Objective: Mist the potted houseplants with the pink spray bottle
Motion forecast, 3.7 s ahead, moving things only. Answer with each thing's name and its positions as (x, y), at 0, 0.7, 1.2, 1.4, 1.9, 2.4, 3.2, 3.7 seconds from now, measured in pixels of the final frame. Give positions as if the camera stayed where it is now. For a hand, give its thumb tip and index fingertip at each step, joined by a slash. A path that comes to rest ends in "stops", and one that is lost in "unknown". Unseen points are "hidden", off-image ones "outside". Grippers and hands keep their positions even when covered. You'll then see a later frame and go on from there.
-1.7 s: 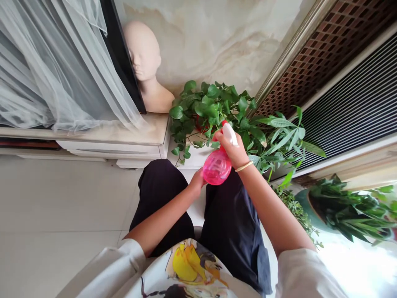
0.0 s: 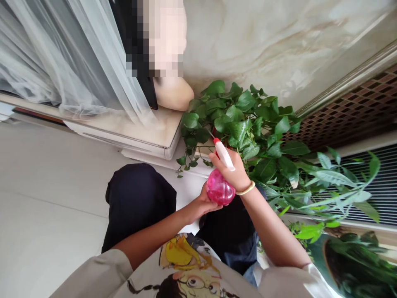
pink spray bottle: (221, 180) (211, 180) (212, 180) (217, 181) (220, 189) (227, 192) (254, 203) (247, 216)
left hand: (221, 204)/(217, 178) (212, 204)/(202, 174) (213, 201)/(201, 170) (212, 203)/(200, 172) (212, 206)/(199, 178) (215, 212)/(207, 181) (234, 222)/(236, 189) (225, 228)/(229, 199)
right hand: (205, 153)/(214, 161) (202, 151)/(205, 159) (210, 156)/(209, 160) (225, 155)/(218, 160) (232, 177)/(221, 174) (244, 173)/(233, 176) (281, 177)/(266, 178) (280, 199)/(266, 200)

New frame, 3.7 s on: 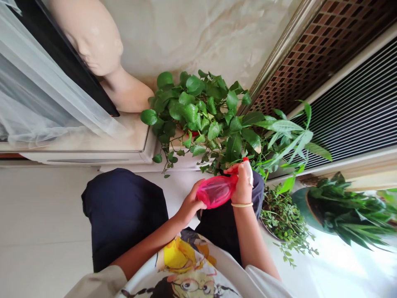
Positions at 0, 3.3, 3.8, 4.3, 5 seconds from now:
pink spray bottle: (220, 189) (198, 214) (201, 214) (205, 210) (214, 199)
left hand: (204, 206)/(206, 180) (191, 229)/(192, 214) unknown
right hand: (240, 164)/(232, 169) (194, 189)/(195, 191) (203, 191)/(203, 188) (212, 187)/(208, 190) (231, 174)/(222, 177)

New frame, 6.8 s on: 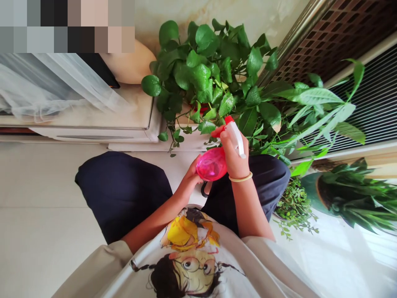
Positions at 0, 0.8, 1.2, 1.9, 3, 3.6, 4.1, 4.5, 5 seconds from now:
pink spray bottle: (215, 160) (228, 149) (231, 151) (232, 152) (225, 147) (205, 149) (202, 151) (201, 154) (189, 160)
left hand: (204, 179)/(204, 155) (214, 166)/(216, 143) (216, 167)/(219, 145) (215, 164)/(216, 145) (208, 164)/(211, 145) (198, 168)/(198, 148) (196, 169)/(198, 150) (197, 171)/(197, 153) (193, 175)/(189, 151)
right hand: (222, 130)/(215, 135) (244, 113)/(233, 124) (246, 115)/(235, 126) (250, 116)/(241, 129) (233, 107)/(225, 121) (197, 111)/(198, 126) (195, 114)/(193, 122) (193, 120)/(192, 126) (172, 147)/(180, 121)

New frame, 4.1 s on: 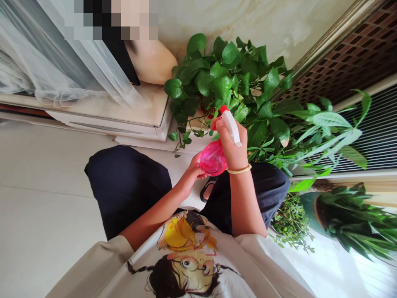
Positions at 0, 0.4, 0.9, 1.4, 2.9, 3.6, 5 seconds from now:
pink spray bottle: (215, 154) (213, 157) (202, 161) (202, 157) (180, 163) (176, 163) (195, 161)
left hand: (207, 171)/(208, 153) (206, 173)/(207, 156) (203, 176)/(199, 153) (195, 163)/(194, 154) (190, 138)/(187, 143) (184, 137)/(183, 139) (211, 138)/(210, 142)
right hand: (217, 119)/(212, 126) (214, 125)/(210, 130) (190, 146)/(199, 124) (197, 175)/(206, 147) (171, 180)/(186, 155) (168, 182)/(182, 155) (176, 172)/(201, 150)

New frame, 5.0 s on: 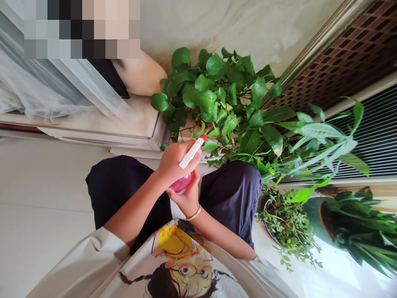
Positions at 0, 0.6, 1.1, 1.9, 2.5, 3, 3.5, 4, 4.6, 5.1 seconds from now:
pink spray bottle: (182, 177) (195, 173) (200, 171) (196, 173) (189, 173) (184, 173) (180, 175) (177, 176) stops
left hand: (196, 154)/(196, 157) (215, 148)/(214, 152) (219, 142)/(218, 147) (209, 145)/(211, 148) (194, 144)/(197, 149) (185, 147)/(188, 152) (182, 150)/(185, 150) (180, 151)/(182, 151) (179, 152)/(181, 152) (179, 154)/(180, 159)
right hand: (163, 190)/(191, 164) (175, 183)/(204, 162) (181, 181)/(210, 158) (178, 185)/(206, 159) (175, 189)/(198, 158) (172, 190)/(193, 159) (169, 192)/(188, 163) (168, 193)/(186, 166) stops

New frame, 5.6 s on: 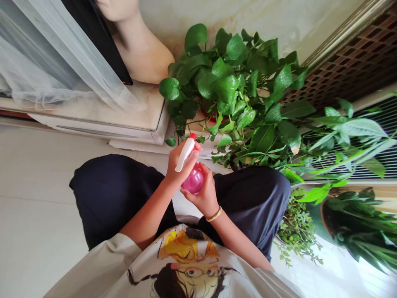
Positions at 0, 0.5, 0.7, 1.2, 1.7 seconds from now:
pink spray bottle: (193, 175) (201, 183) (213, 197) (249, 233) outside
left hand: (200, 150)/(200, 151) (212, 179)/(212, 149) (221, 209)/(225, 170) (245, 279)/(241, 202) outside/(243, 274)
right hand: (180, 189)/(199, 164) (190, 206)/(210, 172) (199, 219)/(224, 185) (237, 266)/(264, 221) outside

